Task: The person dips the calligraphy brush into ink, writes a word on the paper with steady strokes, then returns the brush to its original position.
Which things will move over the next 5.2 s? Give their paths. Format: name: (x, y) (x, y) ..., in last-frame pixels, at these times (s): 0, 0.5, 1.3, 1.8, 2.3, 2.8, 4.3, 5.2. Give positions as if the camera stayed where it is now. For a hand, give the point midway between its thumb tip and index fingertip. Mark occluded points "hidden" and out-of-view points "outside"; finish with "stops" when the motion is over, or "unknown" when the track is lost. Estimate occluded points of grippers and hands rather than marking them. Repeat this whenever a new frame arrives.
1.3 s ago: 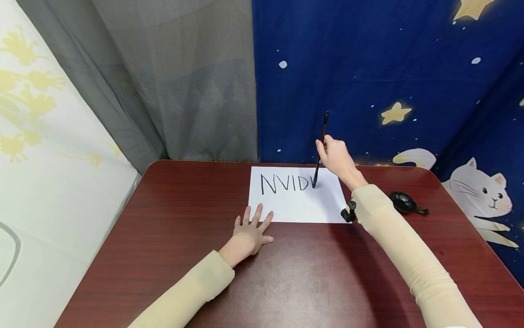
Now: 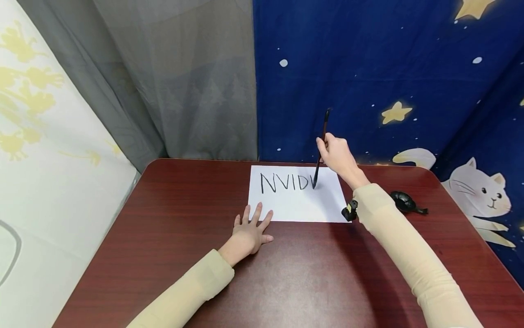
dark calligraphy brush: (322, 148) (327, 140) (335, 138) (334, 142) (333, 143) (332, 144) (329, 149) (328, 150)
right hand: (314, 143) (320, 136) (328, 137) (327, 140) (326, 141) (325, 142) (322, 146) (320, 146)

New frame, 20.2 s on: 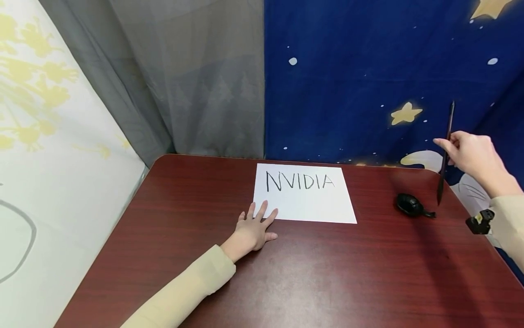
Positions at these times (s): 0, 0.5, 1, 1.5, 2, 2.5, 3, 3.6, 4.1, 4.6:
dark calligraphy brush: (446, 153) (446, 165) (445, 176) (442, 189) (439, 198) (433, 204) (431, 207) (430, 211) stops
right hand: (441, 145) (439, 155) (439, 167) (435, 177) (429, 186) (423, 192) (420, 196) (420, 198) stops

